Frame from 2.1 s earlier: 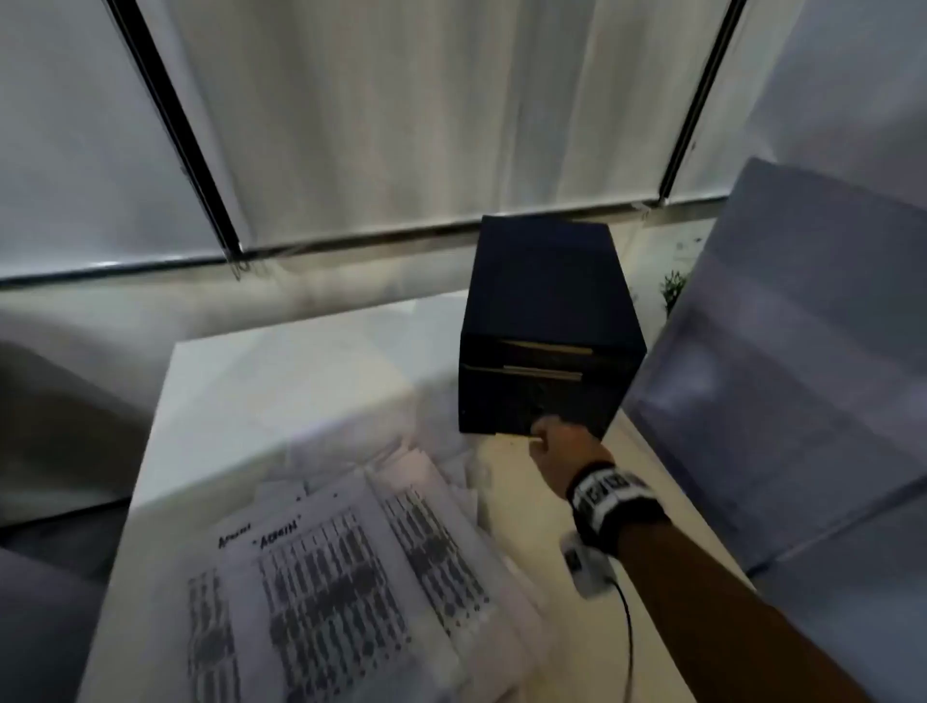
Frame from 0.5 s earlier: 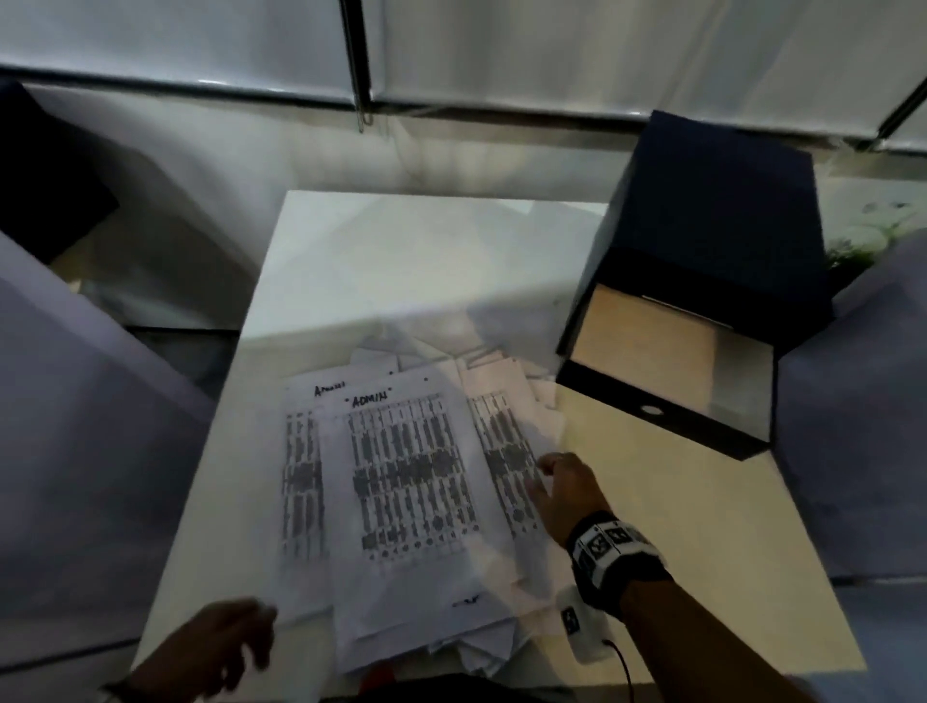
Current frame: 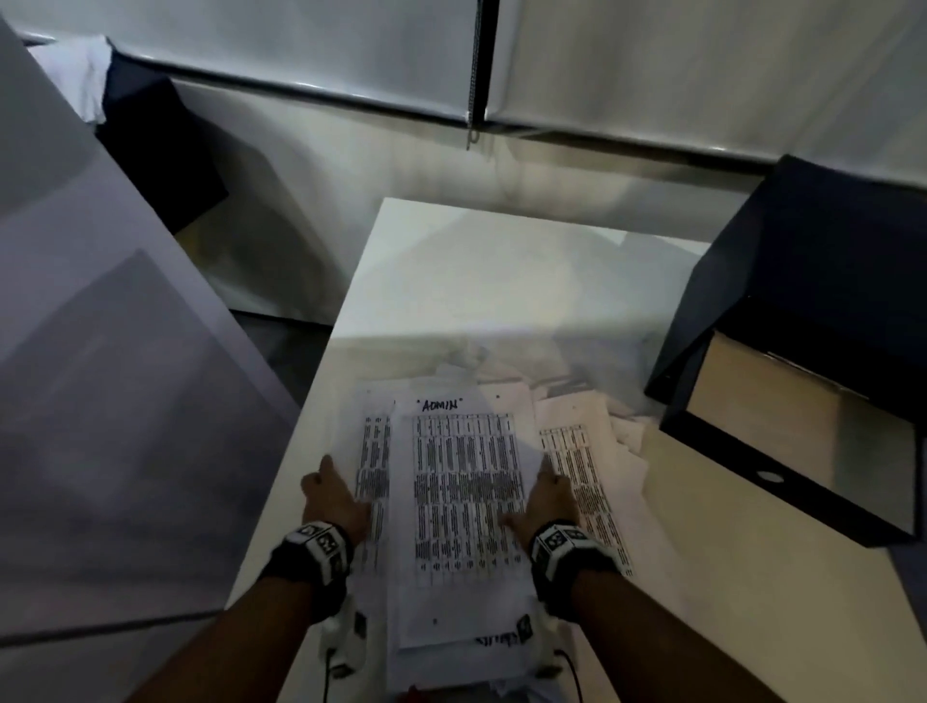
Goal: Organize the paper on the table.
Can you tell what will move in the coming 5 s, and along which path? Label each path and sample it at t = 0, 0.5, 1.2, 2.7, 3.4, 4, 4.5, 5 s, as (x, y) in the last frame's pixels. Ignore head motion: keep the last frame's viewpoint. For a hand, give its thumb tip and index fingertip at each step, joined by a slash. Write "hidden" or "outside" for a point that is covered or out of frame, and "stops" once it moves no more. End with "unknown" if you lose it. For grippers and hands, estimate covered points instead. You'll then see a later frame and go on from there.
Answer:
stack of printed paper sheets: (456, 507) (441, 478) (447, 462) (424, 480) (479, 476) (383, 472) (380, 476) (383, 480)
left hand: (375, 499)/(326, 457) (349, 476)/(347, 488) (395, 470)/(390, 469) (381, 474)/(365, 471) (391, 452)/(391, 461) (335, 474)/(333, 458) (335, 480)/(331, 462) (339, 485)/(334, 469)
right hand: (507, 512)/(551, 456) (521, 492)/(531, 483) (547, 478)/(551, 488) (587, 499)/(606, 486) (571, 462)/(578, 449) (527, 521)/(599, 467) (511, 523)/(564, 472) (575, 444)/(594, 437)

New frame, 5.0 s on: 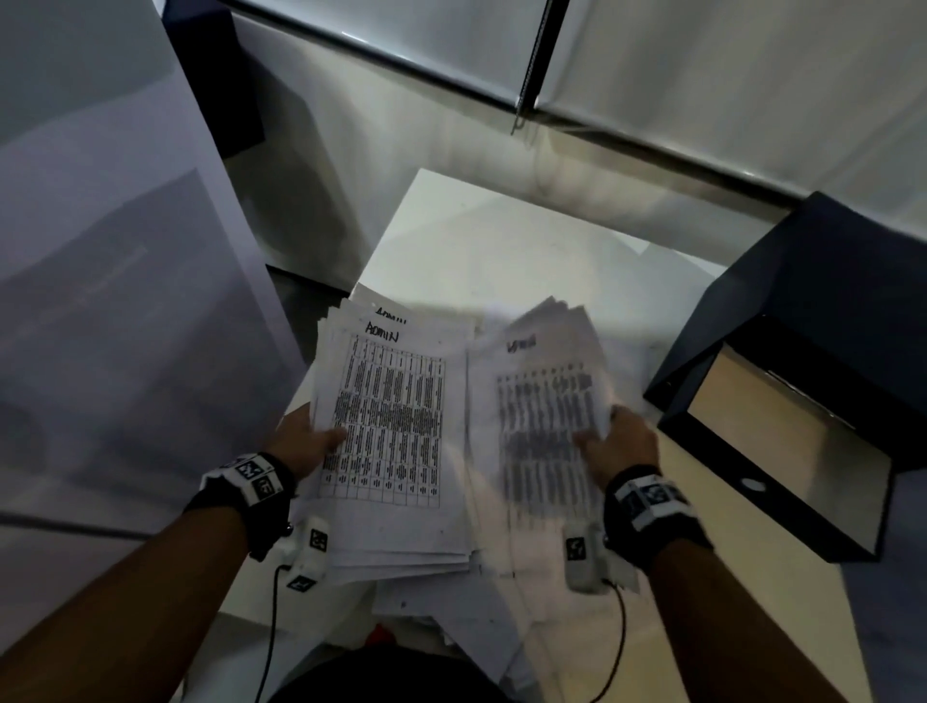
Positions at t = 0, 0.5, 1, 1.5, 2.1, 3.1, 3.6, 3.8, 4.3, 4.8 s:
stack of printed paper sheets: (391, 432) (490, 431) (440, 439) (386, 414) (391, 416) (473, 448) (415, 428) (388, 422) (388, 423) (440, 437)
left hand: (345, 432)/(342, 416) (396, 434)/(392, 435) (387, 434)/(381, 410) (335, 419)/(323, 400) (344, 420)/(326, 406) (397, 423)/(392, 431) (366, 422)/(356, 397) (343, 418)/(329, 400) (341, 419)/(329, 401) (400, 429)/(386, 407)
right hand: (577, 427)/(595, 424) (560, 413)/(590, 404) (530, 467)/(573, 450) (559, 480)/(599, 464) (572, 455)/(618, 429) (551, 418)/(570, 415) (519, 482)/(584, 447) (513, 481)/(566, 454) (533, 470)/(560, 447) (662, 333)/(681, 340)

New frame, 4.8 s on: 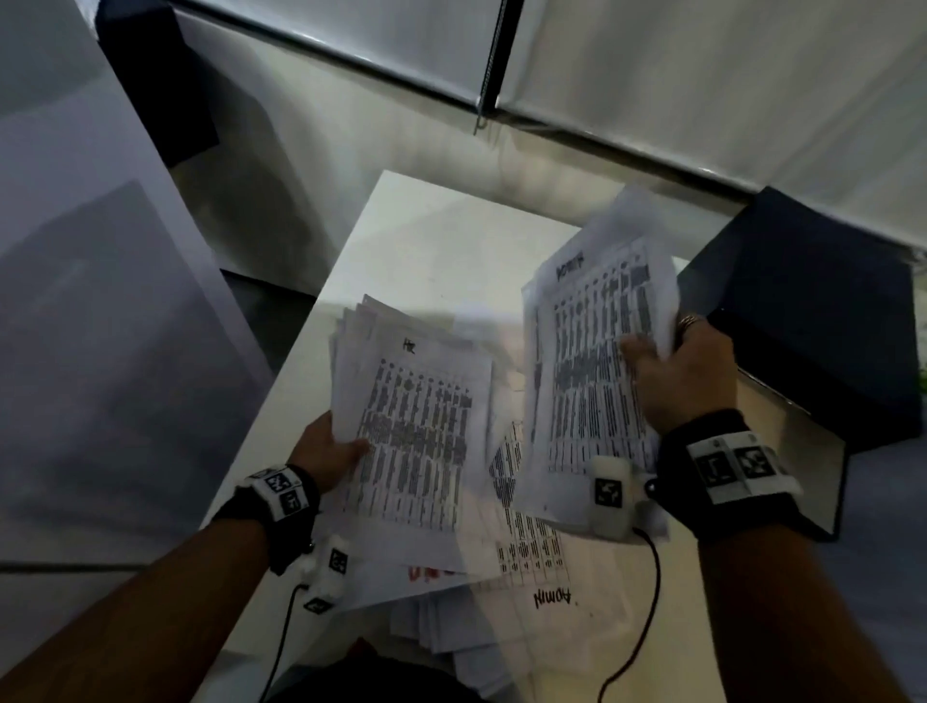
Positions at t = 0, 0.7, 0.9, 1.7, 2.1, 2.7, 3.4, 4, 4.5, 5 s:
stack of printed paper sheets: (413, 445) (441, 451) (425, 443) (449, 355) (454, 354) (378, 318) (365, 339) (371, 364) (383, 417) (378, 408)
left hand: (370, 439)/(356, 417) (383, 422)/(357, 418) (379, 437)/(368, 420) (399, 360)/(361, 309) (416, 343)/(398, 312) (311, 325)/(309, 353) (316, 348)/(313, 362) (329, 362)/(325, 365) (347, 400)/(342, 402) (338, 394)/(331, 397)
right hand: (624, 333)/(642, 339) (501, 442)/(527, 420) (475, 448)/(506, 421) (508, 364)/(531, 321) (512, 359)/(534, 327) (439, 467)/(508, 428) (505, 493)/(549, 438) (566, 435)/(575, 446) (560, 447)/(573, 452) (523, 486)/(561, 461)

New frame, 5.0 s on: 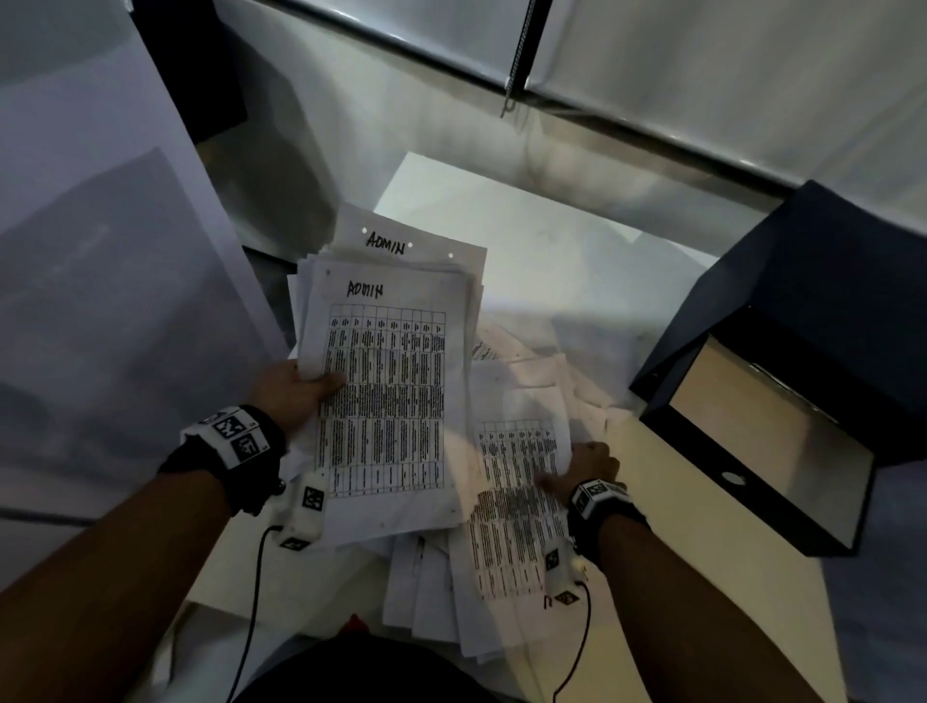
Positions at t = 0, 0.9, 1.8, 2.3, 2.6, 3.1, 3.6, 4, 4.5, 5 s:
stack of printed paper sheets: (387, 388) (400, 448) (347, 383) (355, 388) (335, 388) (321, 390) (386, 414) (419, 440) (414, 428) (322, 385)
left hand: (348, 372)/(341, 375) (371, 421)/(355, 422) (307, 376)/(297, 361) (316, 381)/(307, 367) (293, 382)/(290, 371) (275, 388)/(267, 372) (353, 403)/(341, 390) (352, 379)/(354, 397) (370, 414)/(351, 381) (263, 378)/(244, 342)
right hand: (529, 476)/(570, 455) (613, 357)/(622, 376) (513, 469)/(580, 429) (567, 429)/(574, 439) (522, 436)/(545, 434) (506, 427)/(535, 429) (617, 320)/(645, 323) (487, 382)/(507, 371) (482, 409)/(522, 418) (458, 420)/(488, 418)

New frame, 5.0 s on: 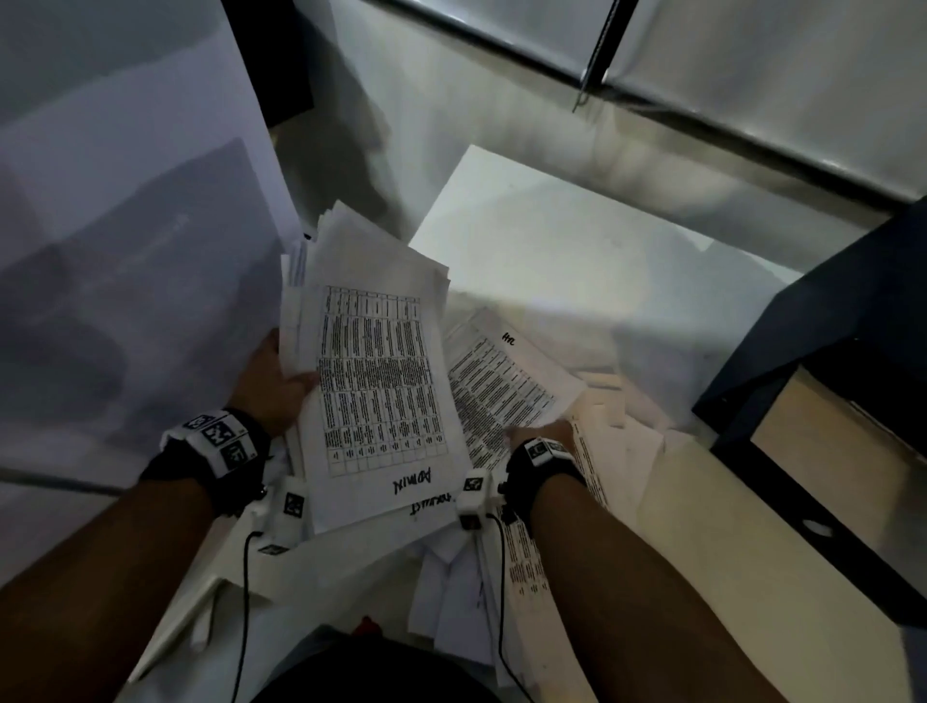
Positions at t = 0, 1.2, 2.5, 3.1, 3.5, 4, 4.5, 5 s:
stack of printed paper sheets: (377, 384) (460, 445) (444, 441) (454, 431) (533, 313) (538, 359) (489, 329) (428, 380)
left hand: (321, 374)/(304, 336) (411, 411)/(388, 406) (405, 427)/(388, 400) (409, 403)/(401, 387) (430, 292)/(439, 269) (486, 340)/(435, 283) (432, 325)/(425, 340) (397, 380)/(383, 381)
right hand: (508, 429)/(538, 429) (533, 449)/(523, 432) (682, 366)/(693, 380) (500, 437)/(542, 412) (604, 328)/(619, 321) (605, 362)/(634, 332) (565, 503)/(632, 471) (613, 486)/(620, 479)

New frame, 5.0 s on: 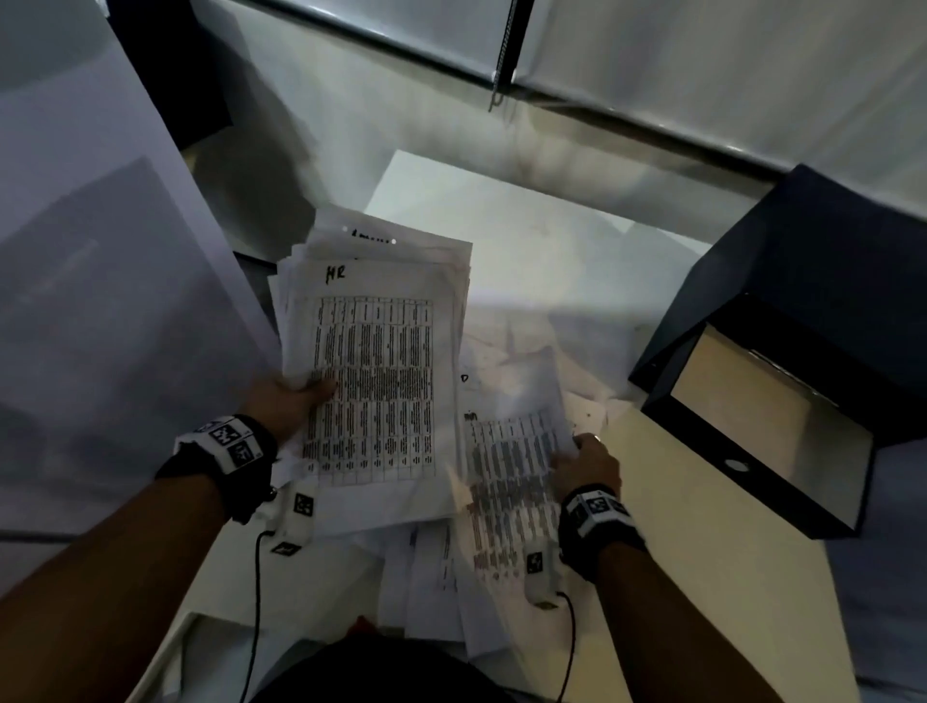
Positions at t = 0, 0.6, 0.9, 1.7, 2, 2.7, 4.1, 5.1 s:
stack of printed paper sheets: (372, 380) (395, 439) (454, 442) (430, 439) (435, 403) (466, 339) (352, 378) (343, 377)
left hand: (340, 383)/(328, 386) (388, 429)/(371, 431) (361, 391)/(362, 408) (388, 407)/(358, 405) (385, 394)/(373, 381) (409, 346)/(363, 291) (315, 356)/(301, 367) (305, 361)/(296, 359)
right hand: (561, 457)/(568, 451) (624, 320)/(632, 323) (531, 410)/(554, 394) (479, 440)/(510, 406) (475, 426)/(533, 387) (522, 338)/(554, 300) (519, 454)/(547, 439) (483, 448)/(515, 434)

